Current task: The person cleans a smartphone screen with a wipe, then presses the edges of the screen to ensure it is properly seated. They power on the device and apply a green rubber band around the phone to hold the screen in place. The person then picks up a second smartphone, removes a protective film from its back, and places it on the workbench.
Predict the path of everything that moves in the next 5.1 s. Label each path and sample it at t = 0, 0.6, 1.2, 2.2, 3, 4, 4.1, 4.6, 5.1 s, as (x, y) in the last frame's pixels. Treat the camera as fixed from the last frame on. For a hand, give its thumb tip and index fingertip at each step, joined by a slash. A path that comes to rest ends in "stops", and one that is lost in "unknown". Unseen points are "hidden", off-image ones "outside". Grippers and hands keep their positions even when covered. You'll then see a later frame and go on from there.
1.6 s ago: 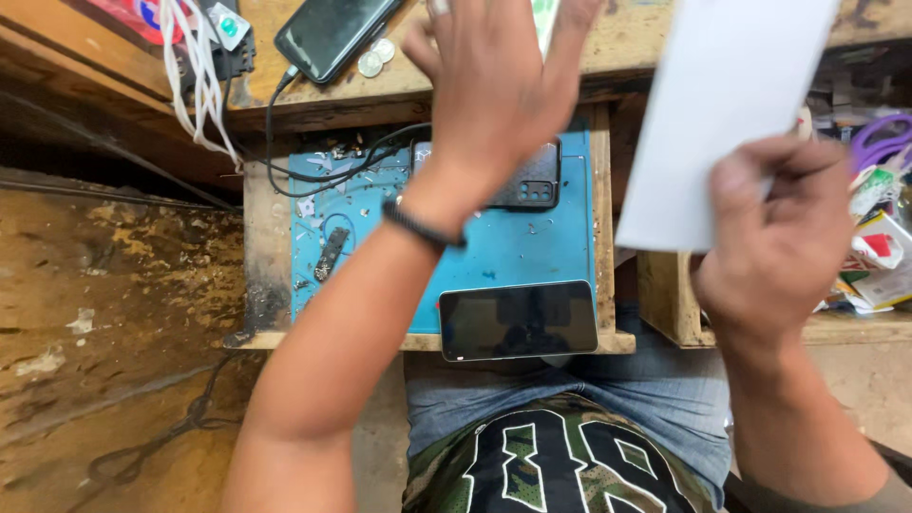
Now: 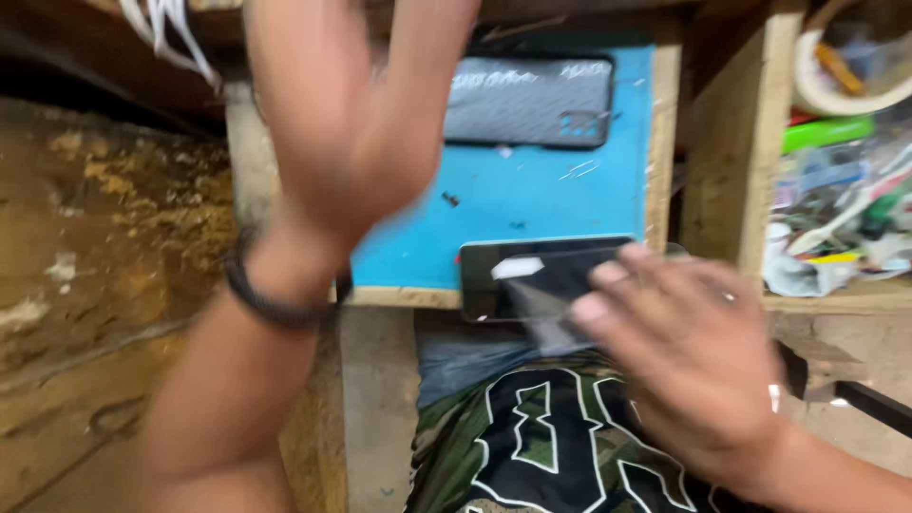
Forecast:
clear glass screen protector: (584, 296) (536, 279) (537, 278) (545, 273) (541, 274) (513, 375) (524, 380) (548, 384) (567, 393)
thin screen film with red tab: (549, 279) hidden hidden hidden hidden (505, 279) (505, 281) (483, 280) (521, 278)
clear backing film with white tab: (584, 296) (536, 279) (537, 278) (545, 273) (541, 274) (513, 375) (524, 380) (548, 384) (567, 393)
right hand: (626, 328)/(601, 285) (534, 330)/(501, 292) (531, 329)/(500, 289) (632, 310)/(638, 279) (625, 315)/(632, 280) (488, 266)/(465, 237) (466, 263)/(448, 241) (477, 275)/(473, 263) (570, 295)/(558, 276)

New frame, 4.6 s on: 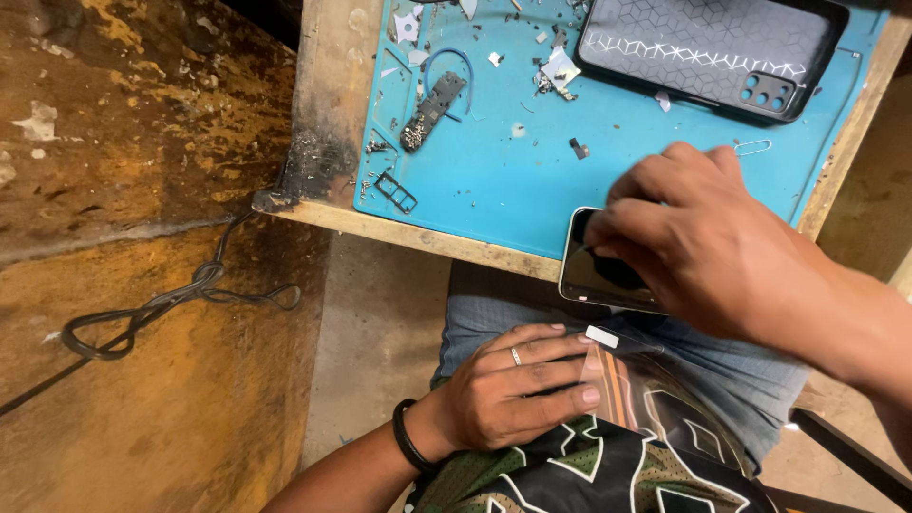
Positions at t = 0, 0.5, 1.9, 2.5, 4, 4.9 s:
clear glass screen protector: (670, 403) (692, 419) (848, 469) (856, 493) (802, 321) (689, 273)
thin screen film with red tab: (620, 266) (653, 271) hidden hidden hidden hidden
clear backing film with white tab: (670, 403) (694, 420) (861, 474) (879, 504) hidden hidden
left hand: (580, 410)/(598, 392) (589, 419)/(607, 406) (709, 477)/(740, 466) outside/(797, 443) outside (590, 309)/(593, 210)
right hand: (609, 258)/(603, 242) (706, 304)/(700, 278) (834, 470)/(848, 430) (837, 509)/(896, 475) (862, 405)/outside (750, 335)/(770, 250)

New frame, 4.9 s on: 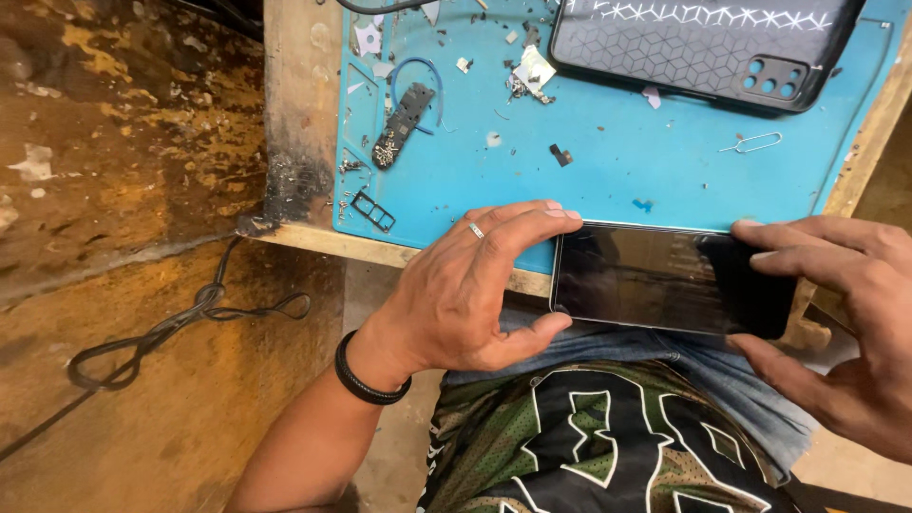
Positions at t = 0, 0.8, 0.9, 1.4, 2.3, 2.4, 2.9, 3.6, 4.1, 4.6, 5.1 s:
clear glass screen protector: (673, 279) (686, 293) (686, 298) (685, 294) (687, 285) (689, 284) (687, 283) (668, 286) (668, 291) (662, 298) (665, 286)
right hand: (746, 341)/(766, 250) (806, 370)/(765, 351) (812, 337)/(779, 343) (809, 340)/(813, 287) (781, 362)/(885, 262) (782, 361)/(887, 259) (781, 364)/(885, 258) (767, 367)/(859, 253) (763, 361)/(828, 253) (766, 359)/(837, 252) (766, 365)/(856, 247)

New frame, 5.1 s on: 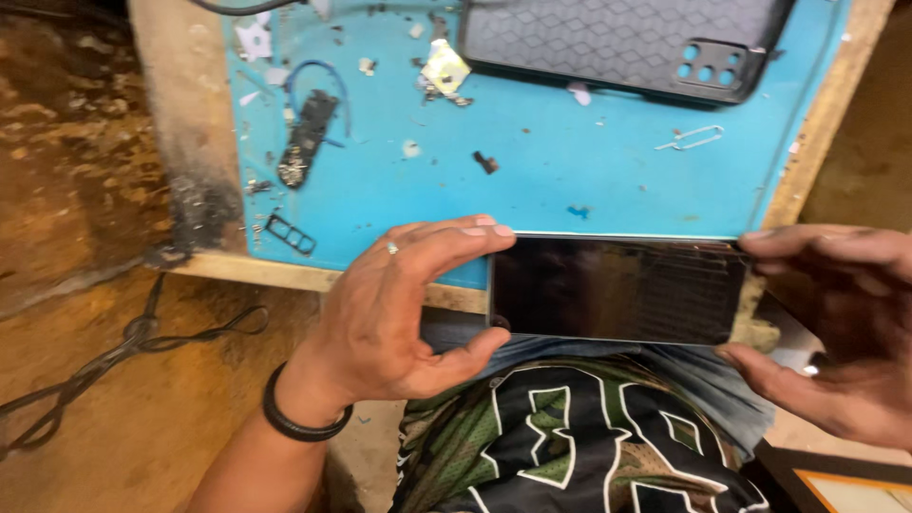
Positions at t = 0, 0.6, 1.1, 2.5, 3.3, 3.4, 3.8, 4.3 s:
left hand: (503, 328)/(481, 236) (510, 326)/(494, 226) (504, 330)/(491, 223) (504, 329)/(481, 241) (506, 327)/(500, 284) (507, 326)/(503, 282) (509, 321)/(504, 276) (506, 312)/(494, 281)
right hand: (732, 360)/(819, 234) (735, 362)/(833, 244) (733, 357)/(837, 241) (742, 345)/(764, 245) (732, 357)/(826, 239) (732, 358)/(824, 239) (736, 364)/(840, 242) (733, 362)/(825, 241)

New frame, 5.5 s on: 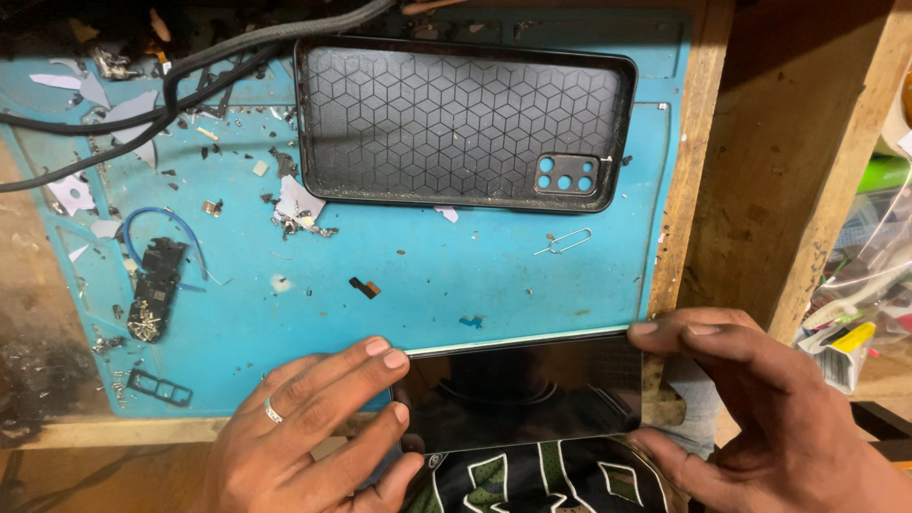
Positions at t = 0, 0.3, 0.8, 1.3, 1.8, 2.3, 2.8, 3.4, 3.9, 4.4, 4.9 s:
left hand: (413, 444)/(392, 416) (408, 447)/(392, 412) (413, 449)/(395, 411) (415, 452)/(399, 414) (412, 449)/(384, 416) (404, 436)/(381, 428) (402, 441)/(396, 463) (446, 496)/(400, 452) (474, 489)/(441, 441) (526, 502)/(512, 441) outside/(608, 476)
right hand: (647, 451)/(688, 335) (651, 441)/(688, 324) (651, 439)/(697, 326) (655, 430)/(694, 309) (722, 370)/(777, 251) (781, 339)/(841, 225) (780, 316)/(754, 249) (768, 306)/(786, 239) (785, 350)/(821, 278) (808, 398)/(852, 316) (823, 400)/(857, 303)

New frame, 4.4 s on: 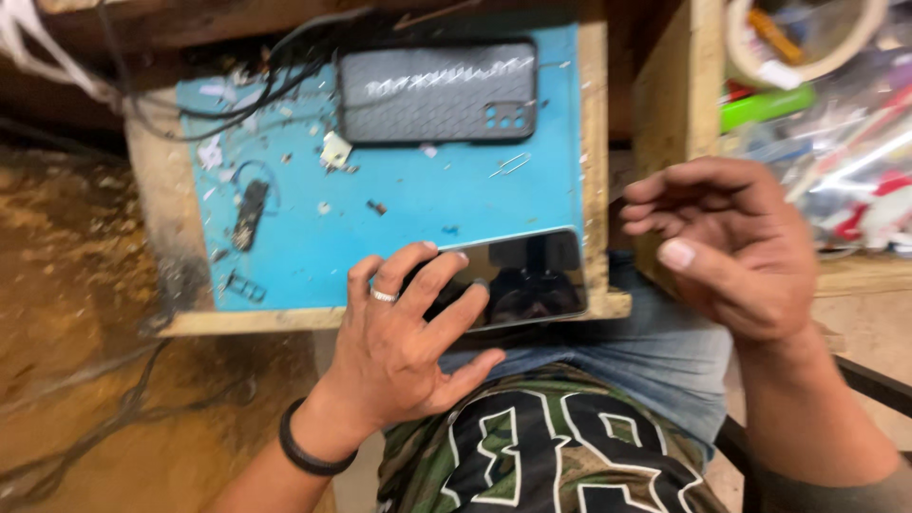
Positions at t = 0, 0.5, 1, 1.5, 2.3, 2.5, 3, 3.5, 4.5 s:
mint-edged smartphone: (494, 281) (494, 281) (494, 281) (494, 281) (509, 310) (518, 329) (561, 413) (560, 424) (566, 437)
clear glass screen protector: (494, 281) (494, 281) (494, 281) (494, 281) (509, 310) (518, 329) (561, 413) (560, 424) (566, 437)
left hand: (495, 357)/(477, 298) (536, 372)/(536, 303) (552, 379)/(566, 308) (571, 390)/(591, 296) (474, 374)/(454, 260) (509, 416)/(460, 306) (532, 436)/(545, 390) (538, 449)/(550, 394) (544, 459)/(555, 399)
right hand: (676, 246)/(682, 179) (690, 250)/(692, 175) (696, 242)/(696, 170) (716, 237)/(708, 165) (536, 394)/(516, 359) (536, 369)/(518, 352) (601, 395)/(585, 320) (606, 365)/(587, 336) (620, 354)/(584, 317)

